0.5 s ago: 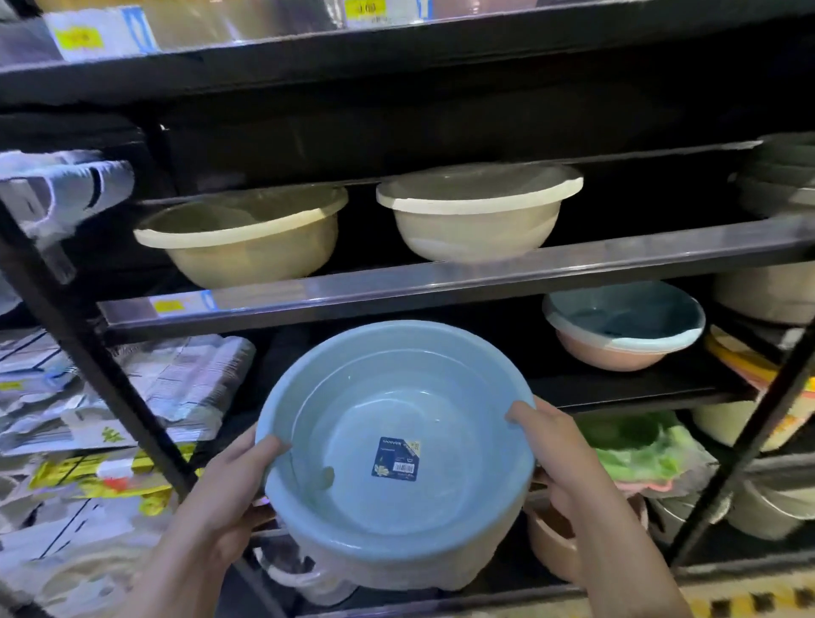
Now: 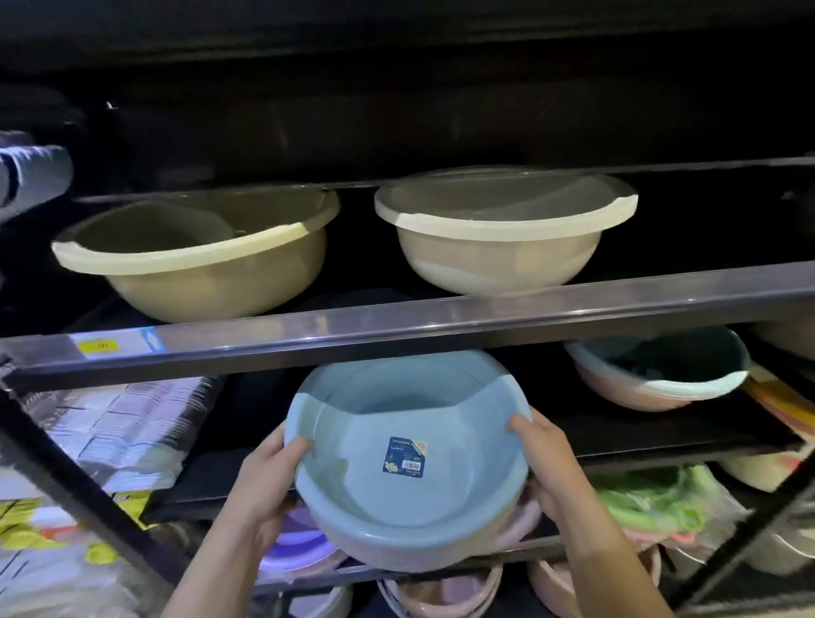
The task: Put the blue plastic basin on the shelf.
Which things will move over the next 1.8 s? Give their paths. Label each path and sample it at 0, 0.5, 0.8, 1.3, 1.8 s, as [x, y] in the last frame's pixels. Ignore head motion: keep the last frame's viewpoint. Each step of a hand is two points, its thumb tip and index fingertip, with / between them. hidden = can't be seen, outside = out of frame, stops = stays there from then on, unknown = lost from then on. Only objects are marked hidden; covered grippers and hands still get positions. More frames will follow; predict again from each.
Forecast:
stack of plastic basins with a blue one on top: [407, 456] [388, 430] [381, 425] [379, 399] [374, 386]
left hand: [311, 453]/[328, 427] [306, 411]/[314, 417] [338, 490]/[305, 413] [347, 443]/[326, 418] [343, 420]/[329, 414]
right hand: [508, 430]/[493, 409] [470, 390]/[463, 392] [441, 480]/[461, 401] [428, 426]/[451, 395] [421, 408]/[443, 391]

